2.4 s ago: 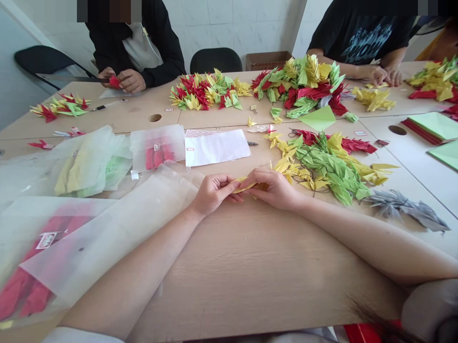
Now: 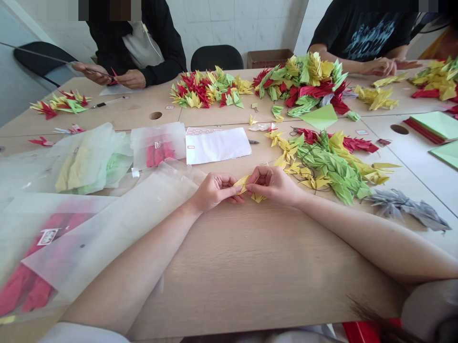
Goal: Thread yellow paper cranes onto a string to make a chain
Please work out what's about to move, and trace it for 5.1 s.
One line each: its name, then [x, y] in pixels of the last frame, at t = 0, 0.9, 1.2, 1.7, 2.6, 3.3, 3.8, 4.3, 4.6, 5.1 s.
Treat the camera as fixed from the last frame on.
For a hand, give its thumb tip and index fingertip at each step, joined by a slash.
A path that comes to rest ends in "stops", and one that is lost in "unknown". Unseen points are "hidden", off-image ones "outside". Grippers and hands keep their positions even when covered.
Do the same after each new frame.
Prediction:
right hand: [245, 189]/[251, 187] [247, 187]/[256, 181] [248, 188]/[255, 182] [251, 182]/[248, 176] [253, 185]/[244, 188] [247, 187]/[244, 189] [246, 186]/[247, 186] [247, 188]/[251, 187] [248, 188]/[253, 186] [249, 187]/[251, 183]

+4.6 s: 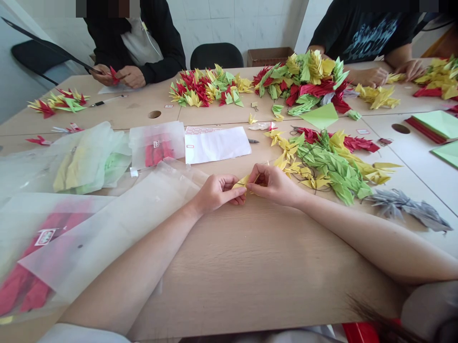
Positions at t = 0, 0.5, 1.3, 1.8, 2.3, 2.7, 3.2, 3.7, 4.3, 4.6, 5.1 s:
yellow paper crane at the end of a strung chain: [241, 183] [243, 182] [241, 176] [241, 175] [239, 181] [241, 182] [240, 186] [240, 184] [246, 193] [247, 195] [248, 196]
left hand: [249, 190]/[245, 194] [249, 189]/[245, 193] [228, 176]/[234, 174] [227, 173]/[234, 171] [248, 183]/[246, 186] [247, 184]/[245, 188] [252, 188]/[246, 194] [250, 186]/[246, 192] [252, 195]/[247, 196] stops
right hand: [247, 188]/[252, 186] [248, 187]/[251, 183] [250, 175]/[250, 174] [252, 170]/[254, 172] [248, 181]/[247, 180] [249, 185]/[245, 183] [251, 189]/[245, 186] [250, 188]/[245, 184] [253, 184]/[255, 193] [248, 189]/[256, 198] [247, 192]/[255, 200]

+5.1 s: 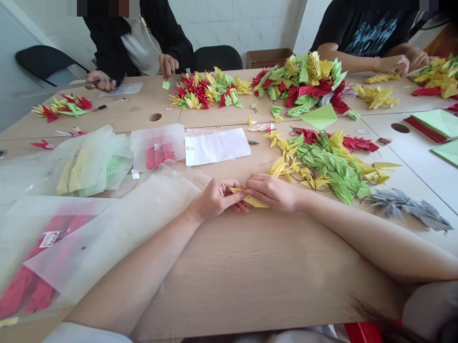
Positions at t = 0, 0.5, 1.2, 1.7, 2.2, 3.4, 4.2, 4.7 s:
yellow paper crane at the end of a strung chain: [248, 197] [247, 197] [245, 198] [242, 186] [243, 184] [238, 191] [242, 184] [238, 189]
left hand: [253, 196]/[247, 198] [251, 195]/[247, 197] [249, 188]/[244, 197] [240, 182]/[239, 187] [245, 184]/[244, 186] [242, 182]/[242, 191] [247, 187]/[247, 191] [232, 172]/[246, 188]
right hand: [246, 193]/[255, 201] [246, 194]/[253, 200] [247, 197]/[249, 202] [251, 186]/[254, 189] [246, 184]/[252, 185] [248, 192]/[239, 191] [248, 183]/[243, 179] [250, 186]/[248, 186]

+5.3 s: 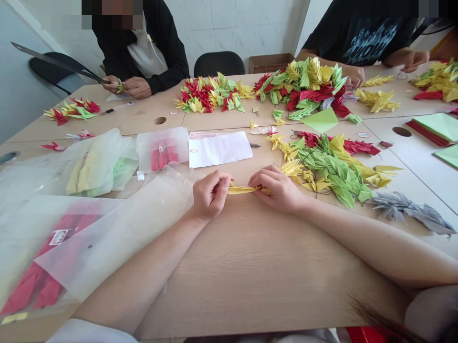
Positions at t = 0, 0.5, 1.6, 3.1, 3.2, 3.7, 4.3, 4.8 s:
yellow paper crane at the end of a strung chain: [242, 190] [242, 182] [241, 191] [243, 175] [241, 175] [243, 179] [240, 173] [233, 165]
left hand: [229, 179]/[234, 182] [244, 184]/[240, 181] [243, 185]/[245, 190] [232, 176]/[237, 178] [241, 183]/[242, 180] [246, 188]/[244, 192] [244, 180]/[245, 186] [239, 169]/[235, 172]
right hand: [254, 188]/[253, 190] [257, 183]/[249, 179] [251, 185]/[251, 185] [255, 174]/[257, 177] [253, 174]/[257, 176] [245, 182]/[247, 186] [253, 188]/[250, 178] [255, 190]/[248, 186]

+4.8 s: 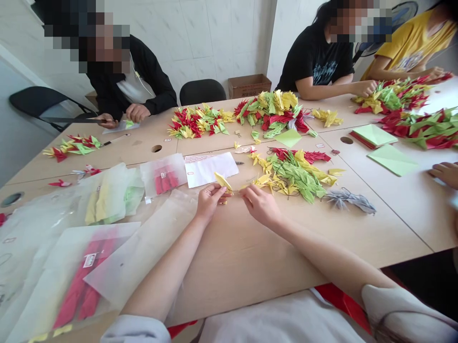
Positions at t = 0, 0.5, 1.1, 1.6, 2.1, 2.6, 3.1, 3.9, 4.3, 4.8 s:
yellow paper crane at the end of a strung chain: [224, 183] [236, 188] [235, 184] [225, 186] [234, 193] [243, 199] [243, 197] [244, 199] [243, 197] [245, 195]
left hand: [229, 187]/[227, 188] [240, 194]/[239, 196] [240, 188]/[237, 189] [230, 189]/[228, 191] [238, 197]/[235, 200] [246, 206]/[245, 207] [245, 200]/[246, 202] [245, 201]/[244, 204] [246, 200]/[243, 205] [248, 205]/[246, 207]
right hand: [243, 201]/[237, 198] [189, 267]/[184, 242] [219, 252]/[215, 251] [239, 209]/[236, 187] [244, 204]/[242, 195] [244, 204]/[246, 198] [246, 201]/[244, 197] [247, 201]/[247, 208] [244, 203]/[250, 200] [245, 200]/[251, 203]

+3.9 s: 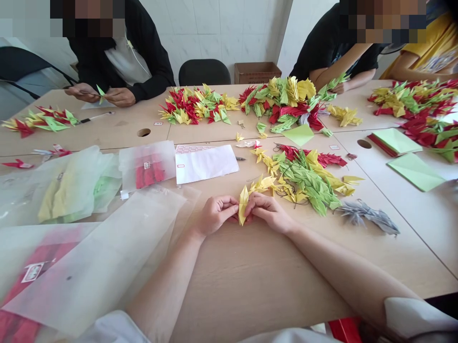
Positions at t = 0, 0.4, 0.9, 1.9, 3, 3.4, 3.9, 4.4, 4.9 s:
left hand: [244, 208]/[243, 211] [246, 207]/[241, 211] [247, 213]/[244, 214] [243, 203]/[241, 208] [242, 204]/[241, 208] [242, 201]/[240, 209] [244, 203]/[246, 208] [243, 202]/[245, 213] [242, 198]/[246, 209]
right hand: [248, 209]/[245, 217] [243, 211]/[250, 206] [244, 207]/[251, 210] [246, 203]/[250, 205] [245, 202]/[241, 196] [250, 206]/[242, 195] [249, 200]/[251, 203] [246, 205]/[239, 202] [244, 198]/[249, 200]

